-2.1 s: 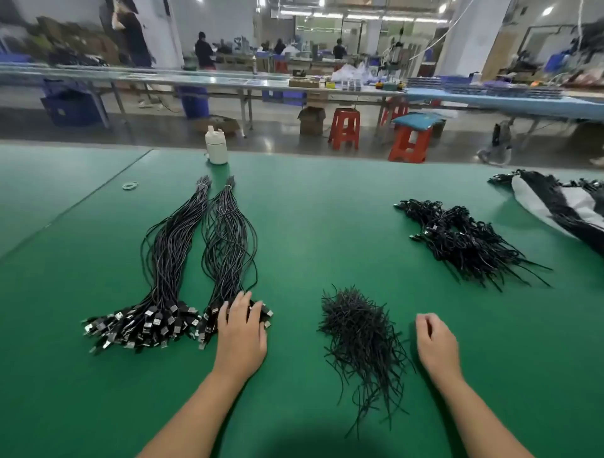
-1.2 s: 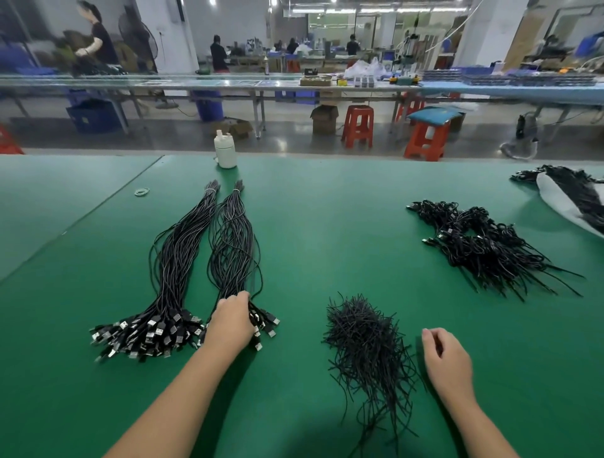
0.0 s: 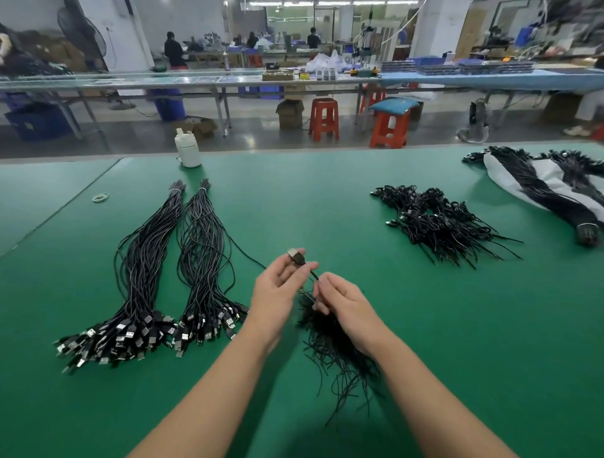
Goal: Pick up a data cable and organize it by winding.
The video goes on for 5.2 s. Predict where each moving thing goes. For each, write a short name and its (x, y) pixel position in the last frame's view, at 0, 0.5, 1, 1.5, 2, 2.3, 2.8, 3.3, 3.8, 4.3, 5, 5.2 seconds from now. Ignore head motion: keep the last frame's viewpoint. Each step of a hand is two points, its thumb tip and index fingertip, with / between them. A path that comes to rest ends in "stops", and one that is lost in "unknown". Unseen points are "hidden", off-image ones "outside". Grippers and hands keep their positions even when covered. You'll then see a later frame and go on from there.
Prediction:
black USB data cable: (297, 286) (299, 299) (282, 320) (257, 335) (268, 319) (260, 315) (252, 306) (260, 328) (246, 314) (267, 320) (277, 323) (275, 317)
left hand: (310, 268)/(309, 255) (296, 271)/(323, 266) (280, 320)/(292, 340) (276, 315)/(284, 341) (266, 301)/(281, 298) (259, 298)/(277, 290) (246, 279)/(266, 275) (267, 330)/(272, 355) (241, 292)/(261, 294) (269, 296)/(286, 303) (292, 322)/(288, 330) (285, 313)/(286, 321)
right hand: (318, 277)/(314, 300) (303, 303)/(299, 325) (293, 307)/(297, 327) (277, 320)/(271, 332) (273, 309)/(270, 328) (270, 312)/(268, 332) (269, 311)/(268, 328) (280, 303)/(283, 323) (264, 327)/(260, 345) (256, 340)/(261, 310) (289, 333)/(282, 327) (278, 333)/(270, 312)

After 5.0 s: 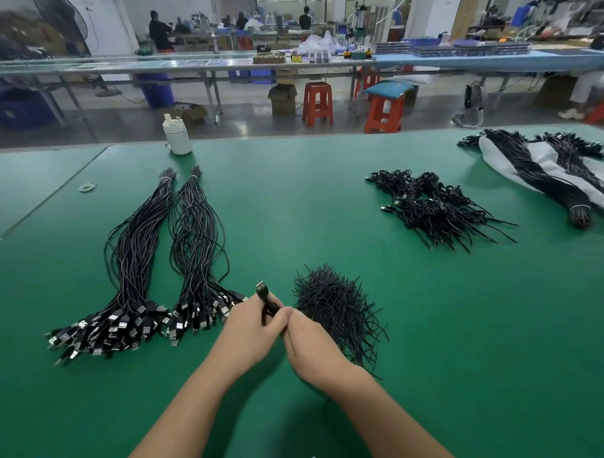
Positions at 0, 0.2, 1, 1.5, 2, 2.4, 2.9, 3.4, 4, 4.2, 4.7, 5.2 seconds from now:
black USB data cable: (272, 310) (270, 304) (331, 291) (326, 293) (300, 305) (304, 304) (309, 302) (313, 311) (308, 318) (306, 320) (299, 314) (290, 318)
black twist tie: hidden hidden hidden (304, 326) (295, 313) (302, 312) (305, 310) (306, 313) (308, 316) (308, 315) (304, 308) (295, 312)
left hand: (287, 308)/(283, 316) (280, 300)/(281, 308) (305, 323)/(304, 326) (297, 312)/(300, 321) (297, 307)/(297, 312) (301, 314)/(300, 327) (303, 310)/(308, 321) (293, 320)/(310, 320) (302, 311)/(309, 313) (305, 313)/(307, 313) (300, 302)/(305, 307) (298, 297)/(296, 315)
right hand: (285, 320)/(277, 314) (273, 320)/(265, 300) (332, 300)/(333, 320) (328, 303)/(329, 322) (302, 311)/(303, 327) (303, 309)/(298, 305) (307, 307)/(296, 309) (311, 322)/(316, 333) (303, 323)/(310, 329) (304, 322)/(306, 325) (299, 315)/(312, 325) (295, 316)/(310, 326)

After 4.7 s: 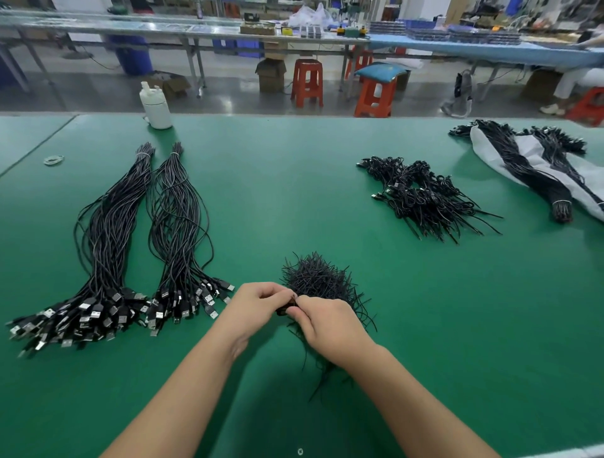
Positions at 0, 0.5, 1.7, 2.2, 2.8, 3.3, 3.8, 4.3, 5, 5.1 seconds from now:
black USB data cable: (288, 305) (278, 305) (289, 314) (302, 293) (299, 288) (291, 291) (289, 282) (297, 291) (351, 272) (380, 264)
black twist tie: (293, 299) (284, 300) (282, 301) (296, 286) (294, 286) (286, 289) (287, 284) (294, 280) hidden hidden
left hand: (289, 293)/(295, 299) (288, 288)/(284, 307) (277, 312)/(274, 311) (285, 286)/(284, 292) (281, 285)/(277, 290) (275, 286)/(272, 290) (276, 285)/(274, 291) (268, 290)/(281, 283) (287, 293)/(283, 283) (267, 304)/(263, 295)
right hand: (288, 307)/(301, 317) (284, 308)/(300, 318) (288, 308)/(278, 293) (296, 278)/(290, 277) (289, 279)/(287, 277) (292, 301)/(276, 272) (286, 285)/(278, 288) (290, 273)/(292, 303) (342, 268)/(345, 292) (376, 263)/(384, 288)

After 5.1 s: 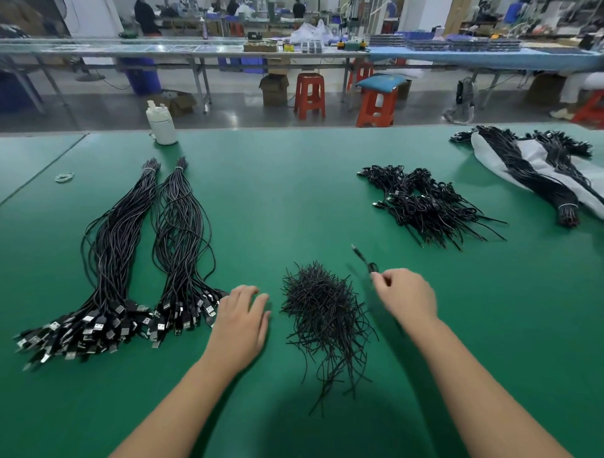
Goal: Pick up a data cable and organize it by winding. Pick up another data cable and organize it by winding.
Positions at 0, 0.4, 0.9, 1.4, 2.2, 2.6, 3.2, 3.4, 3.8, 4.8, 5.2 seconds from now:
black USB data cable: (375, 272) (438, 286) (436, 295) stops
black USB data cable: hidden hidden hidden (213, 273) (238, 300) (288, 312) (275, 307) (253, 303) (272, 315) (260, 343) (234, 303)
left hand: (266, 314)/(263, 306) (244, 325)/(245, 320) (238, 329)/(241, 318) (224, 306)/(225, 304) (309, 318)/(303, 320) (283, 256)/(292, 258) (243, 245)/(279, 244) (232, 244)/(252, 257) (261, 304)/(268, 326) (253, 343)/(245, 367) (223, 275)/(245, 281)
right hand: (376, 272)/(385, 297) (436, 284)/(461, 293) (389, 296)/(390, 297) (389, 296)/(390, 298) (364, 278)/(352, 282) (302, 277)/(293, 302) (278, 298)/(282, 330) (275, 291)/(286, 320) (278, 290)/(285, 318) (253, 333)/(255, 359) (254, 316)/(247, 336)

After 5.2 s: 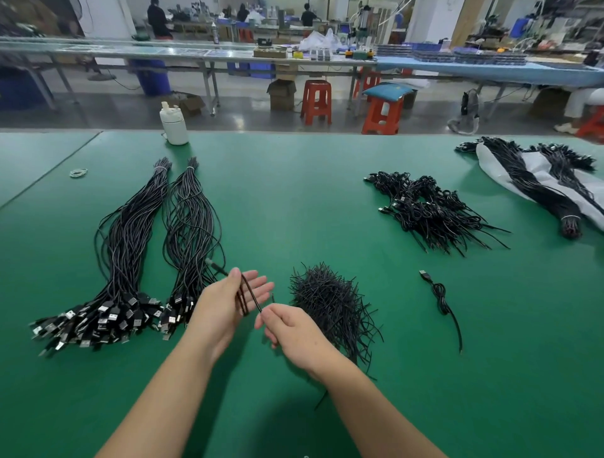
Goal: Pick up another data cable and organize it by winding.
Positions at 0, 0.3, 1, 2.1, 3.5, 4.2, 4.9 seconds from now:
black USB data cable: (246, 298) (254, 304) (255, 301) (291, 318) (343, 284) (350, 283) (320, 292)
black twist tie: hidden hidden hidden hidden hidden (322, 313) (314, 299)
left hand: (236, 271)/(256, 278) (255, 270)/(271, 283) (252, 280)/(270, 284) (280, 312)/(295, 325) (314, 320)/(313, 321) (319, 307)/(317, 311) (306, 301)/(316, 299)
right hand: (265, 311)/(258, 329) (274, 309)/(275, 327) (270, 320)/(267, 339) (278, 329)/(279, 309) (340, 288)/(337, 308) (346, 285)/(337, 298) (316, 294)/(308, 305)

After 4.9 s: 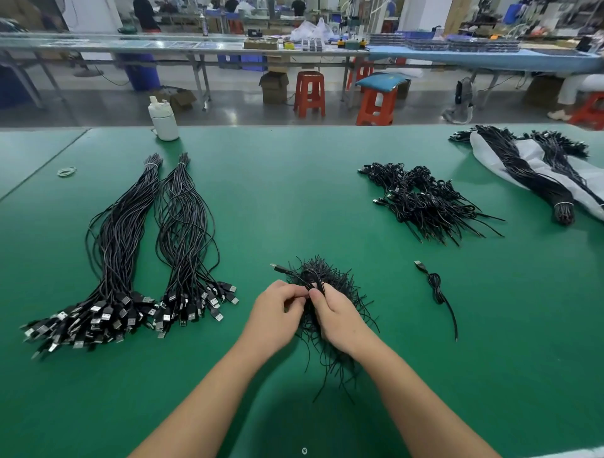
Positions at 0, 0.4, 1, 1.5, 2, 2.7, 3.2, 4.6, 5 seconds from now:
black USB data cable: (314, 285) (314, 294) (295, 306) (294, 311) (299, 318) (290, 304) (298, 295) (301, 290) (308, 296)
black twist tie: (309, 293) (305, 296) (299, 301) (297, 306) (292, 299) (284, 289) (293, 284) (288, 280) (299, 281)
left hand: (301, 294)/(310, 293) (295, 295)/(311, 299) (295, 294)/(298, 298) (300, 292)/(295, 310) (301, 303)/(303, 305) (289, 298)/(286, 301) (291, 286)/(287, 293) (284, 282)/(282, 287) (279, 296)/(295, 289)
right hand: (310, 287)/(303, 299) (309, 299)/(313, 310) (291, 312)/(303, 311) (293, 317)/(307, 322) (295, 316)/(308, 318) (300, 298)/(292, 283) (299, 282)/(300, 273) (294, 294)/(288, 283) (298, 277)/(297, 278)

